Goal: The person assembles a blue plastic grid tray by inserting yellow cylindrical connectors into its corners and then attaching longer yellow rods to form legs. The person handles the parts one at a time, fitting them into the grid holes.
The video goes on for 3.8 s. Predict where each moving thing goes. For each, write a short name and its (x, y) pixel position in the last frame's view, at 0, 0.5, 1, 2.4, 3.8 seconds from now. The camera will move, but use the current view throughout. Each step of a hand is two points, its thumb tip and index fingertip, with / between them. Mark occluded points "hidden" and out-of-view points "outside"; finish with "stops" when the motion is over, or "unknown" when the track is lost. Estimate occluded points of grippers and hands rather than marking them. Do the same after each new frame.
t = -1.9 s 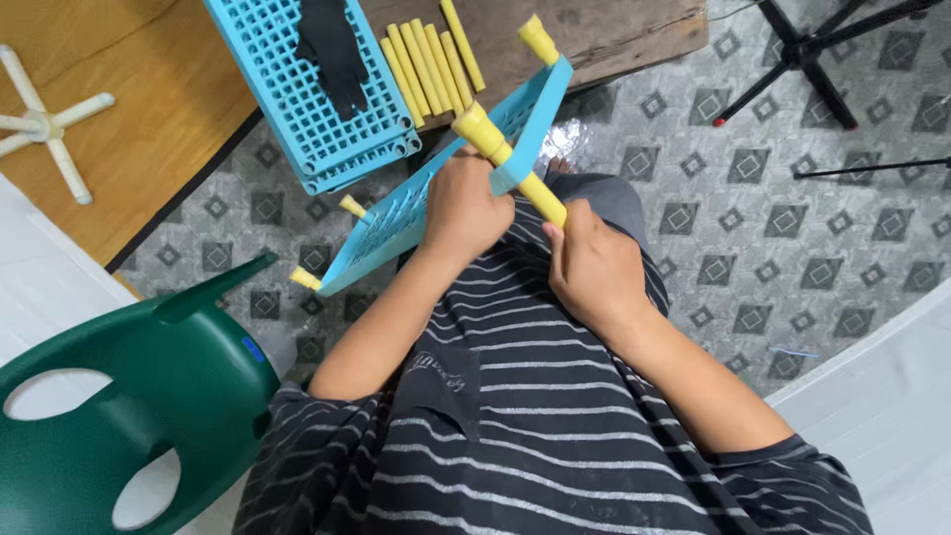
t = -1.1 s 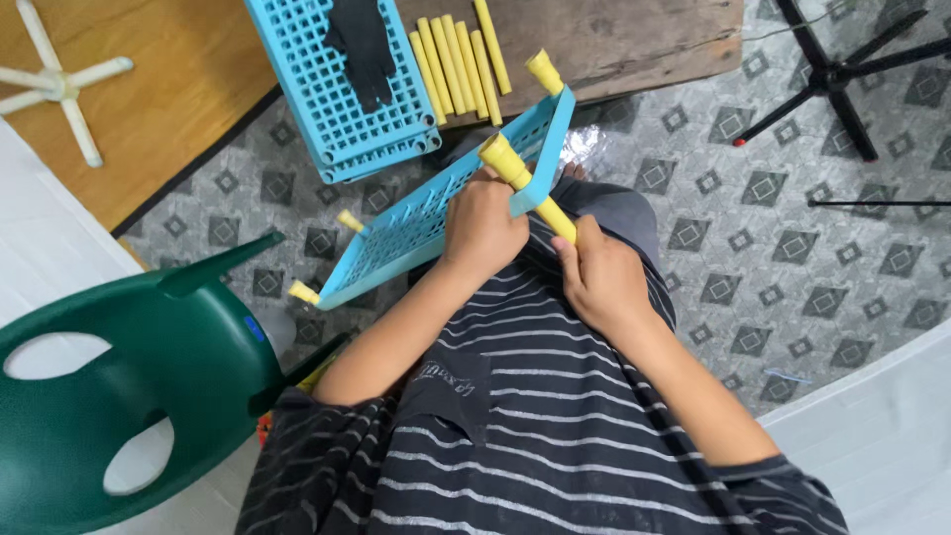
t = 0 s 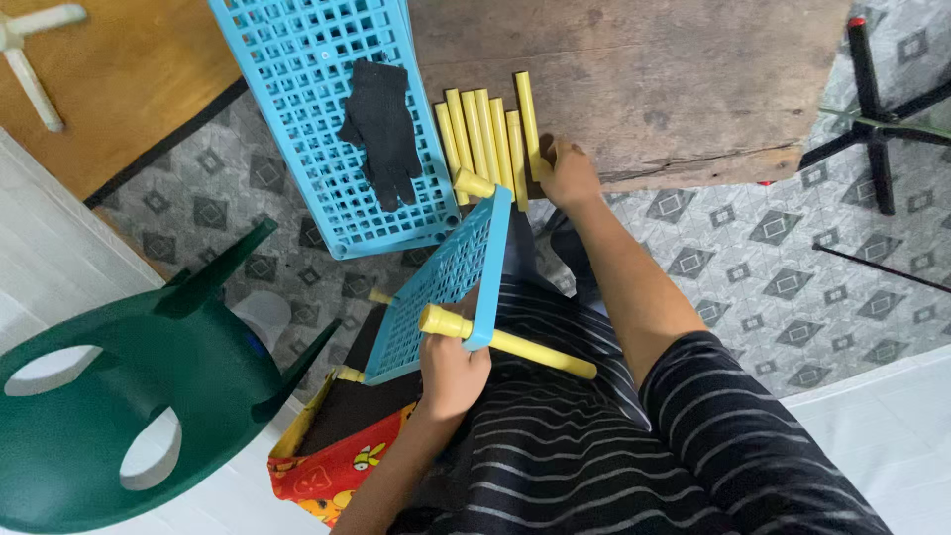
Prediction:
blue grid tray with yellow corner connectors: (438, 282) (438, 266) (456, 272) outside (876, 479)
yellow plastic rod: (541, 354) (538, 340) (537, 360) outside (641, 483)
yellow plastic rod: (529, 125) (518, 106) (604, 221) outside outside
left hand: (480, 329)/(479, 292) (478, 316)/(480, 272) (469, 322)/(470, 283) outside outside/(859, 530)
right hand: (542, 160)/(554, 154) (528, 153)/(546, 134) (599, 210)/(599, 218) outside/(660, 530) (668, 479)/(640, 464)

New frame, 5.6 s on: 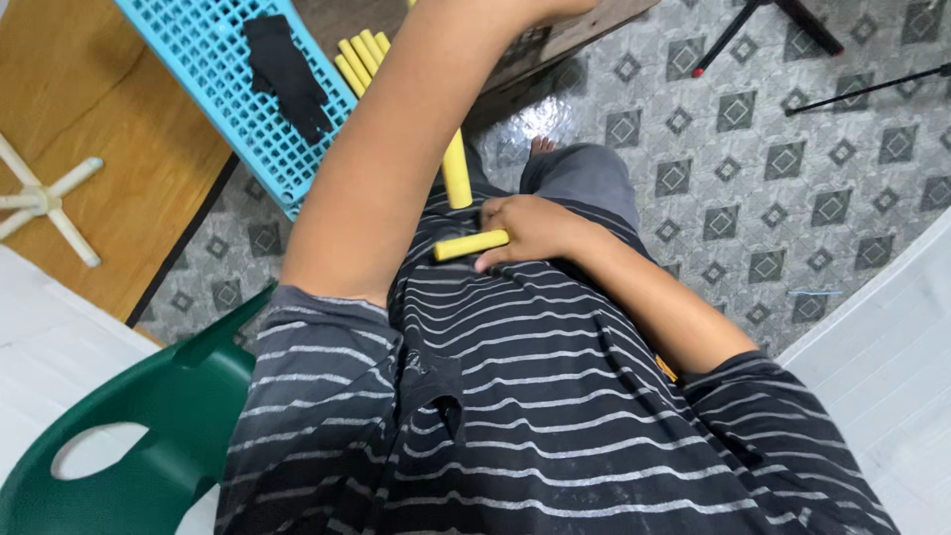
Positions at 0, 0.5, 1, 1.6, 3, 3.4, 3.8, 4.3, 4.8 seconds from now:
blue grid tray with yellow corner connectors: hidden hidden hidden (537, 41) (528, 94) (533, 94) (546, 97) (546, 96) (543, 89)
yellow plastic rod: hidden hidden hidden (451, 219) (472, 272) stops
yellow plastic rod: (483, 241) (466, 300) (581, 170) (674, 117) (659, 207) (655, 205) (660, 229) stops
right hand: (483, 268)/(492, 245) (485, 298)/(483, 289) (572, 208)/(579, 184) (669, 163)/(665, 136) (647, 236)/(656, 209) (639, 231)/(642, 199) (660, 177)/(643, 171) (675, 177)/(644, 181) (676, 177)/(646, 182)

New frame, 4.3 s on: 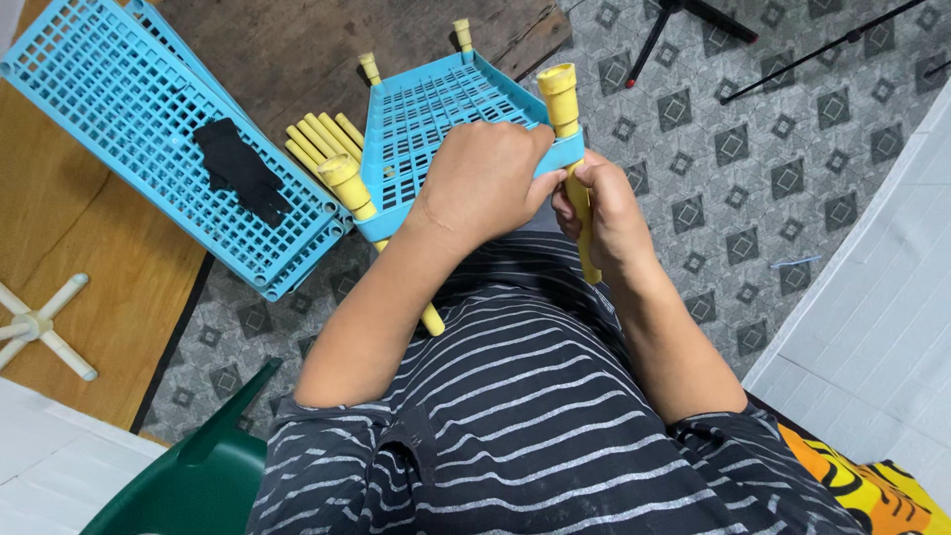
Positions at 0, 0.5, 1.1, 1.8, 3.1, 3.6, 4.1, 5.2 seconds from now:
blue grid tray with yellow corner connectors: (440, 125) (437, 120) (435, 120) (435, 121) (417, 119) (418, 122) (402, 113) (404, 121)
yellow plastic rod: (419, 300) (419, 296) (417, 297) (421, 297) (399, 294) (411, 292) (400, 274) (405, 282)
yellow plastic rod: (584, 223) (581, 220) (581, 223) (582, 225) (558, 195) (566, 170) (560, 166) (561, 147)
left hand: (561, 178)/(531, 157) (563, 178)/(536, 155) (563, 179)/(538, 157) (564, 182)/(538, 158) (501, 154)/(503, 136) (502, 134)/(500, 118) (480, 85)/(476, 51) (507, 116)/(504, 85)
right hand: (583, 166)/(558, 176) (583, 166)/(559, 177) (585, 168)/(559, 178) (584, 170)/(559, 182) (561, 199)/(550, 218) (551, 185)/(567, 188) (550, 195)/(562, 199) (558, 174)/(548, 170)

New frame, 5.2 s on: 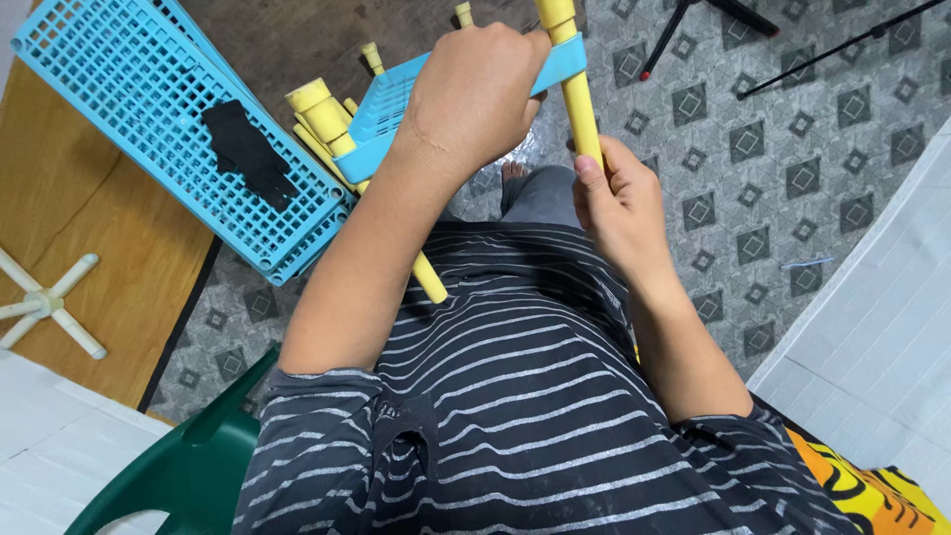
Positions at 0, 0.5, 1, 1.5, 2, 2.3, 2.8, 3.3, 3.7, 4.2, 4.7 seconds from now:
blue grid tray with yellow corner connectors: (423, 97) (424, 96) (425, 101) (425, 92) (430, 60) (433, 26) (420, 36) outside outside outside outside
yellow plastic rod: (418, 263) (417, 266) (415, 283) (385, 262) (392, 242) (389, 229) (385, 244) (342, 301) (437, 265) (448, 234) (478, 195)
yellow plastic rod: (584, 129) (591, 137) (586, 160) (576, 120) (586, 99) (588, 64) (553, 78) (79, 267) (273, 166) (315, 133) (362, 104)
left hand: (530, 95)/(529, 62) (532, 101)/(530, 76) (519, 131)/(526, 113) (506, 85)/(515, 60) (509, 50)/(511, 14) (515, 21)/outside (458, 22)/outside (138, 190)/(137, 159) (344, 143)/(351, 132) (434, 190)/(453, 157) (358, 131)/(319, 78)
right hand: (580, 158)/(569, 154) (583, 158)/(588, 145) (580, 161)/(575, 183) (566, 148)/(563, 147) (606, 84)/(570, 126) (580, 114)/(588, 122) (637, 80)/(572, 107) (556, 71)/(516, 54) outside (698, 60)/(694, 32) (635, 83)/(627, 67)

